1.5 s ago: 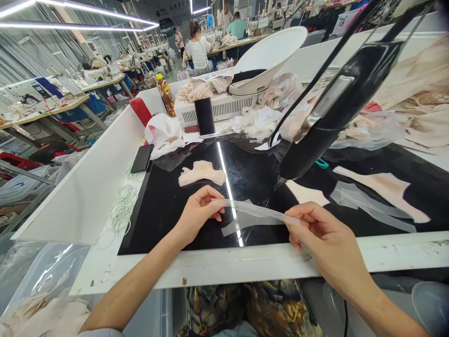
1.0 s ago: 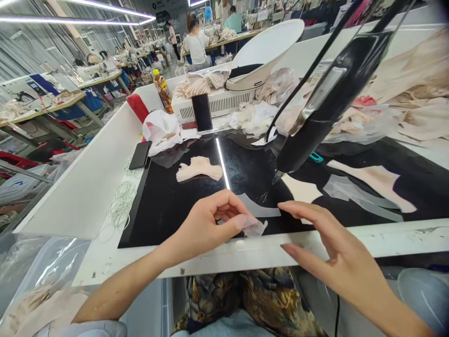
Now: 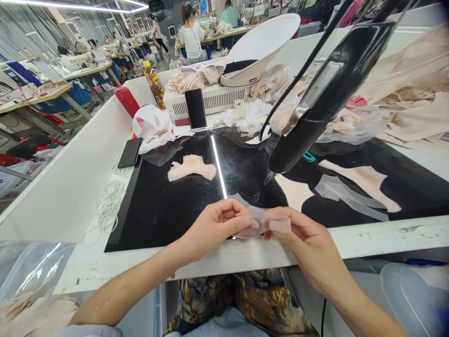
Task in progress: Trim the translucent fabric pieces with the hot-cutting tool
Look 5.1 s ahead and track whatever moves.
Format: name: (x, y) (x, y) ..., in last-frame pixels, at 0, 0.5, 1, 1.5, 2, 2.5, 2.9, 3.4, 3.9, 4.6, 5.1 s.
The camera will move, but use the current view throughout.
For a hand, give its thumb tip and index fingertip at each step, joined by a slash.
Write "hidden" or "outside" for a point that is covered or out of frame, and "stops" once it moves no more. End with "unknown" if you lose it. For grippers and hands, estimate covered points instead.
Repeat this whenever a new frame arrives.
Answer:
translucent fabric piece: (261, 221) (256, 221) (243, 209) (237, 207) (236, 208) (236, 208) (237, 208) (240, 208) (241, 208) (246, 213) (247, 213)
black hot-cutting tool: (328, 98) (328, 98) (328, 98) (328, 98) (328, 98) (328, 98) (328, 98) (328, 98) (328, 98) (328, 98) (304, 110)
left hand: (258, 218)/(247, 223) (255, 212)/(248, 222) (241, 210)/(239, 200) (231, 208)/(227, 211) (230, 208)/(226, 214) (231, 210)/(225, 215) (231, 211)/(226, 215) (236, 214)/(238, 212) (240, 217)/(240, 210) (253, 229)/(244, 215) (252, 230)/(242, 215)
right hand: (270, 222)/(266, 223) (268, 220)/(261, 205) (255, 205)/(249, 207) (249, 208)/(242, 202) (246, 207)/(241, 202) (246, 206)/(242, 202) (246, 207)/(242, 202) (245, 207)/(241, 203) (247, 207)/(241, 203) (303, 166)/(343, 128) (259, 145)/(279, 118)

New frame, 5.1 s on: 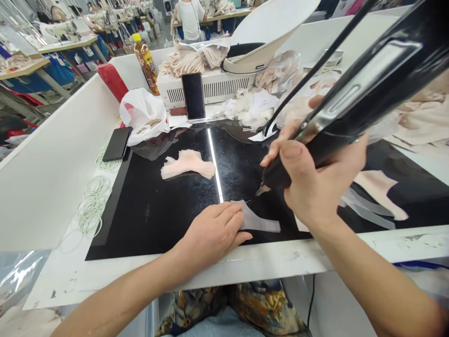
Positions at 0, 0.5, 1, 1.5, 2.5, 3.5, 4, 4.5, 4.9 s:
black hot-cutting tool: (351, 101) (332, 114) (346, 111) (338, 112) (325, 116) (359, 113) outside outside outside
left hand: (254, 238)/(243, 220) (253, 238)/(242, 219) (252, 238)/(241, 218) (252, 237)/(241, 218) (254, 238)/(241, 220) (252, 238)/(243, 218) (248, 236)/(246, 216) (250, 235)/(248, 214) (273, 252)/(268, 227)
right hand: (280, 146)/(303, 112) (264, 156)/(281, 135) (266, 156)/(295, 132) (263, 157)/(290, 135) (256, 159)/(279, 135) (280, 158)/(306, 140) (345, 187)/(373, 148) (343, 186)/(373, 165) (348, 190)/(370, 153)

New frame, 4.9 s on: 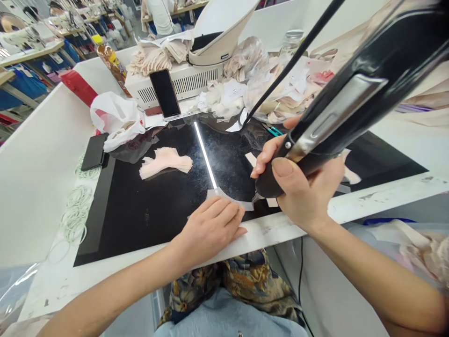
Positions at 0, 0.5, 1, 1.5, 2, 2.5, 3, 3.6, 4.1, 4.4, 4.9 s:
translucent fabric piece: (224, 197) (246, 204) stops
black hot-cutting tool: (340, 110) (346, 108) (359, 108) (358, 114) (357, 113) (356, 113) (356, 112) (354, 112) (354, 113) (356, 112) (373, 109)
left hand: (246, 230)/(242, 209) (247, 214)/(246, 208) (245, 207)/(243, 208) (248, 209)/(242, 208) (247, 205)/(240, 207) (248, 206)/(241, 206) (246, 209)/(243, 208) (244, 205)/(239, 207) (243, 206)/(240, 212) stops
right hand: (270, 163)/(289, 129) (268, 163)/(291, 140) (276, 171)/(291, 139) (276, 172)/(292, 137) (277, 171)/(290, 139) (277, 171)/(294, 145) (276, 172)/(296, 147) (276, 171)/(295, 148) (274, 171)/(295, 147) (276, 173)/(297, 148) (287, 165)/(304, 136)

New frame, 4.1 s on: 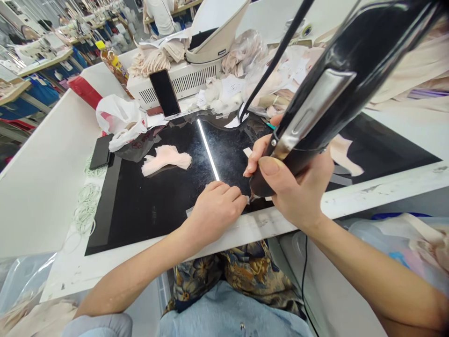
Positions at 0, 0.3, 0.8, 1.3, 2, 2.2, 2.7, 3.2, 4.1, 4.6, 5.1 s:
translucent fabric piece: (246, 199) (246, 199) (245, 199) (245, 198) (244, 198) (245, 199) (222, 192) (213, 200) (204, 212) (201, 214) (202, 215)
black hot-cutting tool: (328, 101) (329, 101) (342, 96) (331, 95) (324, 97) (339, 102) (345, 95) (219, 134) (170, 151) (162, 155) (162, 161)
left hand: (240, 200)/(238, 206) (243, 202)/(241, 205) (242, 202)/(243, 203) (241, 202)/(242, 203) (241, 202)/(242, 203) (240, 204)/(241, 204) (234, 214)/(236, 206) (193, 220)/(192, 209) (192, 220)/(193, 216) (188, 224)/(194, 218) (190, 230)/(195, 223)
right hand: (257, 161)/(280, 138) (259, 163)/(281, 139) (267, 155)/(287, 127) (265, 150)/(284, 124) (259, 151)/(278, 133) (265, 158)/(285, 140) (265, 163)/(293, 122) (189, 183)/(204, 131) (147, 191)/(162, 154) (139, 197)/(161, 159) (141, 200)/(163, 169)

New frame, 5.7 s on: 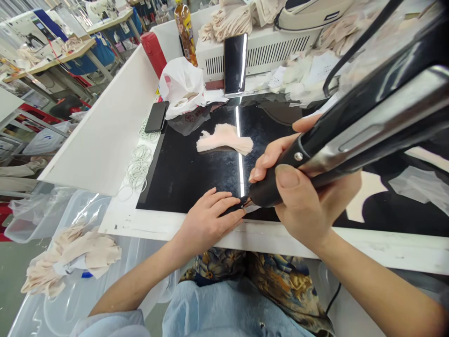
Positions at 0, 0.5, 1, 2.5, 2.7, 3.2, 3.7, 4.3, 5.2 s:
translucent fabric piece: (253, 208) (249, 206) (250, 207) (278, 196) (279, 196) (279, 195) (280, 195) (279, 197) (264, 206)
black hot-cutting tool: (368, 124) (374, 135) (373, 139) (426, 95) (419, 109) (430, 125) (419, 94) (417, 111) (406, 134)
left hand: (239, 218)/(246, 212) (238, 219)/(245, 212) (239, 217)/(245, 207) (261, 212)/(279, 184) (261, 217)/(279, 183) (261, 219)/(281, 182) (264, 219)/(277, 181) (265, 221)/(277, 181) (262, 221)/(281, 181)
right hand: (273, 170)/(297, 131) (285, 181)/(312, 133) (286, 181)/(312, 134) (328, 133)/(366, 95) (330, 142)/(372, 98) (356, 149)/(407, 101) (332, 127)/(374, 86) (323, 141)/(368, 103) (312, 174)/(348, 118)

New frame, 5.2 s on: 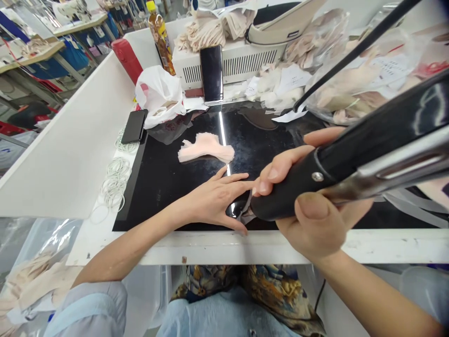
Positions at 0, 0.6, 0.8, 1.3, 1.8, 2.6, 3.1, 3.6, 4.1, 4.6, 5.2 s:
translucent fabric piece: (249, 215) (257, 201) (256, 204) (244, 196) (247, 197) (247, 200) (247, 202) (246, 203) (247, 203) (248, 200) (254, 197)
black hot-cutting tool: (361, 164) (398, 143) (429, 128) (432, 124) hidden (427, 116) (403, 140) hidden hidden (383, 180) (432, 135)
left hand: (248, 232)/(262, 189) (244, 225)/(245, 209) (240, 212)/(234, 211) (232, 181)/(236, 178) (244, 203)/(252, 188) (250, 229)/(260, 194) (249, 232)/(263, 196) (248, 231)/(264, 196) (248, 232)/(263, 196) (249, 231)/(262, 193) (248, 204)/(250, 205)
right hand: (284, 199)/(311, 143) (321, 172)/(356, 121) (348, 151)/(392, 106) (331, 153)/(369, 110) (317, 153)/(359, 117) (308, 162)/(341, 122) (303, 181)/(334, 132) (304, 194)/(335, 141) (312, 220)/(337, 155) (309, 212)/(341, 153) (375, 150)/(423, 112)

